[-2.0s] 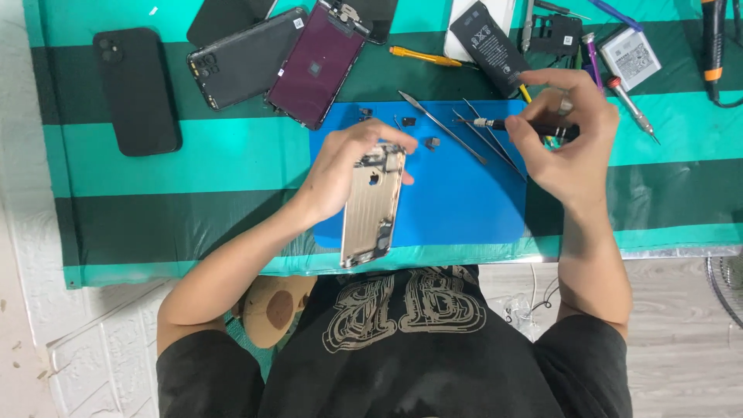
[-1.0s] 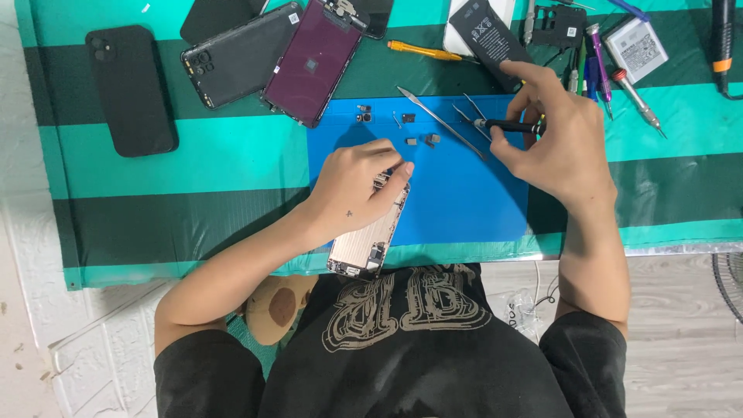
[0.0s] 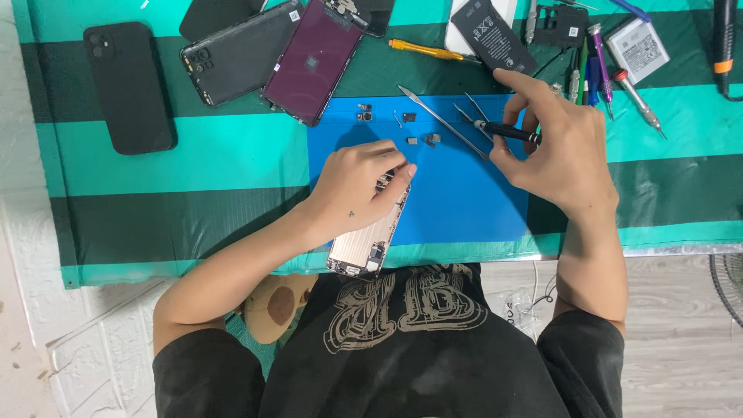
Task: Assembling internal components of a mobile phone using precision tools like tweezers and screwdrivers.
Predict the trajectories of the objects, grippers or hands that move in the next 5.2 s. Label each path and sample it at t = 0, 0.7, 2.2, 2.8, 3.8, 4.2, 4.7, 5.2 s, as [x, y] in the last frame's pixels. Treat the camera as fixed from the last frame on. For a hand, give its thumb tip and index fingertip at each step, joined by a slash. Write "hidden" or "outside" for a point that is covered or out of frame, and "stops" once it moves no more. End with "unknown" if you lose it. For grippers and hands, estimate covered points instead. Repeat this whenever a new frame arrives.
gold phone housing: [370, 223] [370, 223] [371, 222] [380, 209] [383, 182] [370, 177] [375, 182] [376, 197]
black precision screwdriver: [505, 130] hidden [508, 135] [546, 109] [453, 195] [433, 200] stops
metal tweezers: [478, 121] [478, 121] [478, 121] [478, 121] [478, 121] [478, 121] [487, 127] [406, 172]
left hand: [412, 168]/[401, 181] [413, 168]/[404, 182] [411, 170]/[406, 179] [379, 156]/[400, 149] [375, 126]/[372, 123] [351, 111]/[366, 101] [350, 119]/[396, 97] [341, 130]/[410, 126]
right hand: [503, 136]/[499, 77] [498, 129]/[465, 125] [499, 126]/[492, 125] [537, 101]/[534, 92] [457, 204]/[448, 184] [478, 139]/[500, 121] [494, 129]/[498, 123] [448, 167]/[439, 150]

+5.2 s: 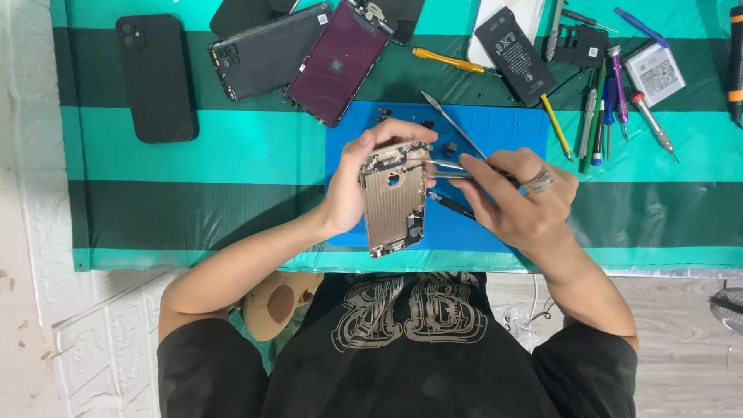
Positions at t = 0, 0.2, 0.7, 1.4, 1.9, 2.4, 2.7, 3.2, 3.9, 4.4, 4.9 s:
gold phone housing: [396, 199] [402, 202] [405, 204] [405, 205] [403, 207] [404, 209] [404, 209] [402, 209] [396, 203] [388, 184] [380, 176]
metal tweezers: [457, 171] [460, 167] [464, 169] [467, 168] [463, 172] [460, 171] [456, 168] [449, 168] [428, 170] [457, 153] [442, 180]
left hand: [367, 131]/[433, 132] [378, 149]/[438, 140] [391, 158]/[445, 147] [386, 155]/[445, 148] [385, 151]/[441, 145] [384, 150]/[442, 147] [384, 150]/[445, 150] [379, 148]/[445, 149] [363, 138]/[428, 139] [349, 110]/[412, 116] [344, 128]/[406, 122]
right hand: [469, 175]/[461, 158] [463, 173]/[457, 156] [455, 169]/[453, 157] [459, 171]/[453, 158] [454, 169]/[452, 152] [458, 171]/[452, 153] [452, 173]/[452, 164] [452, 172]/[453, 167] [460, 173]/[457, 159] [471, 157]/[477, 144] [430, 197]/[436, 174]

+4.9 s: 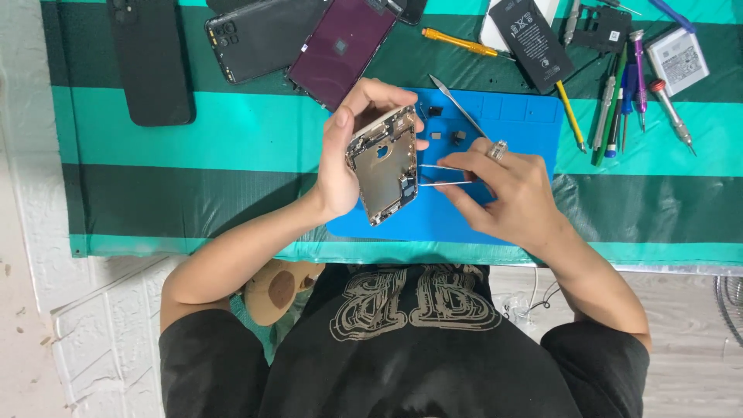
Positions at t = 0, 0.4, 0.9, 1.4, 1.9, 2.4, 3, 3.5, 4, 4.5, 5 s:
gold phone housing: [384, 166] [381, 163] [385, 166] [383, 164] [373, 151] [396, 188] [406, 197] [407, 198] [406, 197] [404, 199] [401, 202]
metal tweezers: [455, 175] [467, 184] [457, 181] [468, 175] [482, 164] [473, 156] [456, 169] [455, 170] [455, 169] [453, 181] [447, 188]
left hand: [346, 113]/[412, 107] [337, 110]/[401, 98] [344, 124]/[403, 107] [336, 121]/[398, 99] [313, 87]/[372, 73] [352, 119]/[433, 124] [367, 151]/[437, 137] [368, 147]/[438, 138] [367, 144]/[436, 135] [376, 168]/[444, 149] [374, 181]/[443, 160]
right hand: [436, 187]/[442, 163] [459, 184]/[446, 179] [443, 186]/[439, 177] [456, 177]/[453, 172] [469, 170]/[472, 153] [471, 165]/[467, 145] [460, 172]/[450, 155] [453, 169]/[445, 164] [453, 165]/[446, 162] [460, 188]/[450, 173] [460, 185]/[444, 182]

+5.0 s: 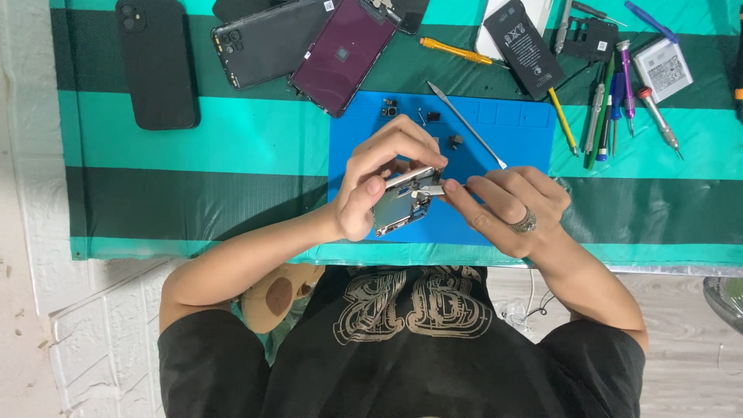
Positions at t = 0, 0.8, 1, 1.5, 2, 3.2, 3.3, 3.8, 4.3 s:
gold phone housing: [403, 201] [403, 202] [403, 200] [406, 196] [407, 198] [380, 158] [377, 153] [381, 154] [384, 161]
metal tweezers: [446, 189] [445, 191] [447, 189] [465, 175] [456, 173] [496, 151] [490, 161] [491, 179] [462, 173]
left hand: [377, 180]/[443, 161] [375, 181]/[441, 162] [376, 176]/[441, 159] [384, 166]/[439, 148] [390, 169]/[445, 150] [348, 90]/[393, 85] [350, 88]/[389, 81] [357, 90]/[394, 84] [362, 98]/[401, 92]
right hand: [458, 187]/[443, 183] [462, 192]/[445, 188] [454, 185]/[443, 183] [462, 180]/[461, 166] [453, 178]/[448, 160] [494, 157]/[502, 142] [485, 165]/[493, 152] [474, 180]/[493, 172] [436, 169]/[445, 163]

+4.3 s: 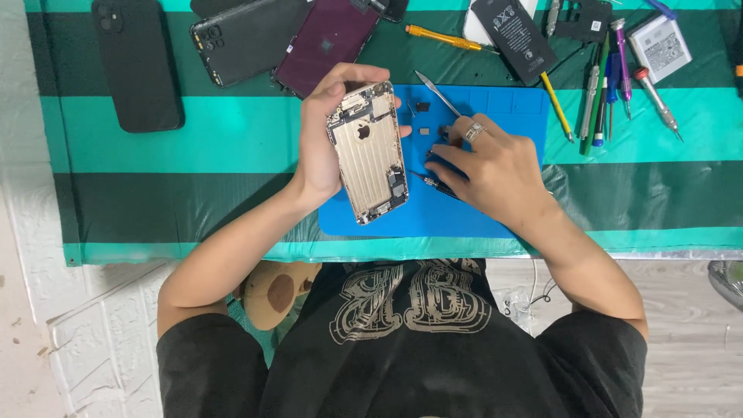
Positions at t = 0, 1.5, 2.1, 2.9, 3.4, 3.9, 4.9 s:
gold phone housing: [369, 153] [382, 169] stops
metal tweezers: [453, 163] [455, 164] [483, 170] [468, 145] [457, 156] stops
left hand: [342, 89]/[384, 81] [361, 111]/[418, 103] [350, 109]/[401, 107] [347, 108]/[401, 107] [350, 110]/[403, 109] [353, 109]/[404, 111] [357, 107]/[415, 103]
right hand: [426, 159]/[436, 154] [436, 146]/[440, 153] [469, 172]/[478, 163] [462, 143]/[466, 140] [451, 156]/[455, 148] [442, 161]/[448, 148] [454, 152]/[456, 155]

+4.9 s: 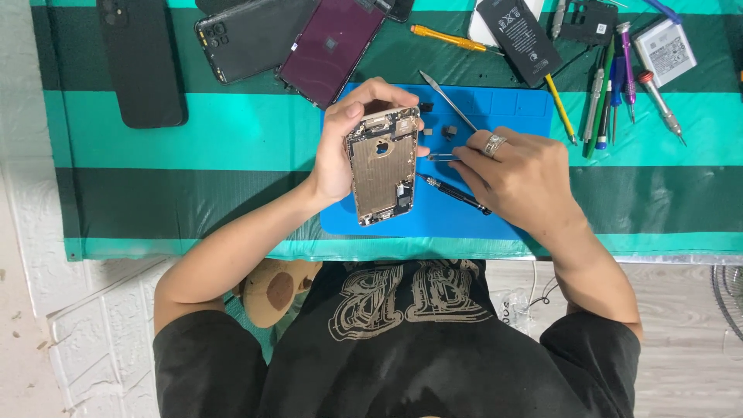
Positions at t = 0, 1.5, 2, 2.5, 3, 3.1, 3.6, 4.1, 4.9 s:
left hand: [363, 105]/[421, 102] [354, 92]/[406, 92] [355, 92]/[405, 93] [355, 93]/[405, 92] [355, 96]/[407, 96] stops
right hand: [459, 152]/[461, 155] [448, 148]/[452, 139] [450, 165]/[454, 153] [444, 172]/[451, 157] [447, 156]/[453, 138] [444, 156]/[453, 144] [441, 157]/[448, 146] [440, 154]/[447, 144] [448, 148]/[456, 144]

